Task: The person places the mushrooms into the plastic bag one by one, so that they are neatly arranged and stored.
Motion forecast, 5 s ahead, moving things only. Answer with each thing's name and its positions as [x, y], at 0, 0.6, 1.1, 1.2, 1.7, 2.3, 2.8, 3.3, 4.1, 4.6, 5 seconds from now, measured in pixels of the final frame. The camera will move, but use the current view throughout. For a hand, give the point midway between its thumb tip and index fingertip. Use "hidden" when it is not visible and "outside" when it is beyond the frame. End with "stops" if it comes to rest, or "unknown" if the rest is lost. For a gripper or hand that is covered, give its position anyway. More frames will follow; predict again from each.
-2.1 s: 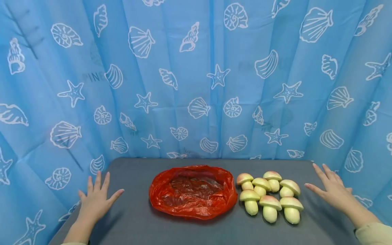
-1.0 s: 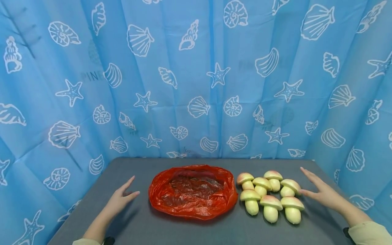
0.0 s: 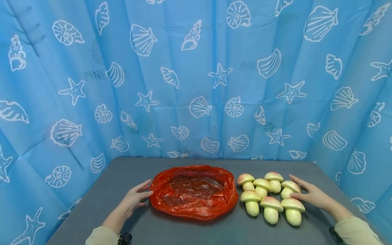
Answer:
pale yellow toy mushroom: [290, 190] [289, 189] [294, 187] [295, 186] [295, 180] [294, 176] [288, 171] [282, 169] [267, 167] [258, 166] [252, 164]
right hand: [294, 184] [292, 183] [297, 182] [299, 181] [301, 174] [298, 170] [293, 166] [286, 165] [272, 162] [263, 160] [257, 158]

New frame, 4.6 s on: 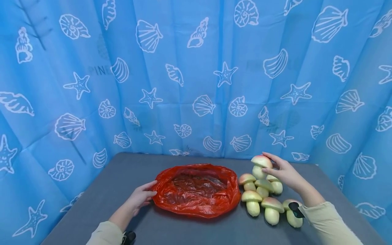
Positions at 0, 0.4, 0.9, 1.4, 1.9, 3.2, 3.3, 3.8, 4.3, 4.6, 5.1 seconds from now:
pale yellow toy mushroom: [261, 166] [255, 164] [247, 163] [239, 163] [231, 163] [209, 165] [207, 165] [198, 169] [191, 173] [188, 176] [183, 179]
right hand: [266, 161] [260, 159] [253, 157] [244, 158] [236, 158] [213, 160] [211, 160] [202, 164] [196, 168] [192, 171] [187, 175]

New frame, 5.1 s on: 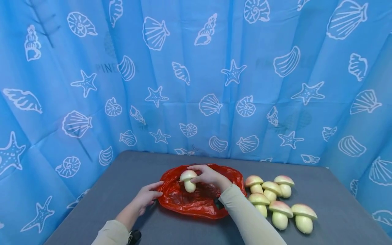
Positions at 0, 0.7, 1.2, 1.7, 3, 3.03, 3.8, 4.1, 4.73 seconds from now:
right hand: [192, 175] [194, 175] [197, 175] [201, 176] [217, 167] [218, 167] [230, 167] [236, 167] [249, 168]

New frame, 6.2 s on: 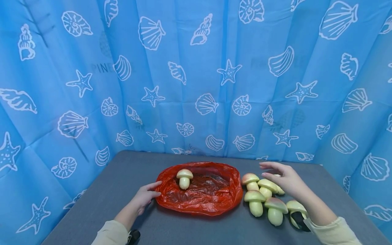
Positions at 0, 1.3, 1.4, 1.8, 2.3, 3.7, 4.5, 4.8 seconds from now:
right hand: [264, 169] [285, 178] [286, 179] [292, 183] [297, 189] [295, 201] [296, 202] [296, 198]

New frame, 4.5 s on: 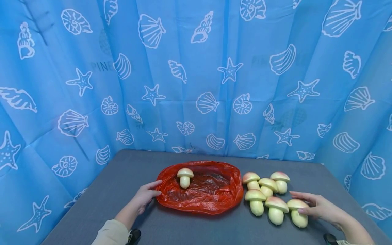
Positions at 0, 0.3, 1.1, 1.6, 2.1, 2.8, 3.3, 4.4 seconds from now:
pale yellow toy mushroom: [299, 212] [299, 208] [293, 197] [287, 191] [281, 188] [274, 186] [267, 184] [256, 180]
right hand: [297, 202] [296, 198] [295, 187] [287, 181] [282, 180] [275, 178] [270, 176] [259, 171]

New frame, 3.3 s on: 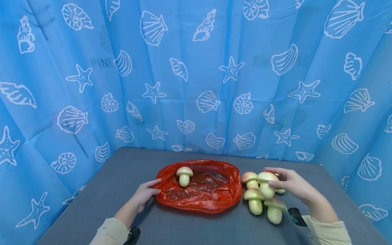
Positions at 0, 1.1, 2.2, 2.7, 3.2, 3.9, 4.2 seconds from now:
pale yellow toy mushroom: [267, 184] [256, 179] [242, 174] [236, 173] [229, 172] [218, 171] [213, 172]
right hand: [269, 176] [259, 171] [245, 166] [239, 164] [232, 164] [221, 163] [216, 165]

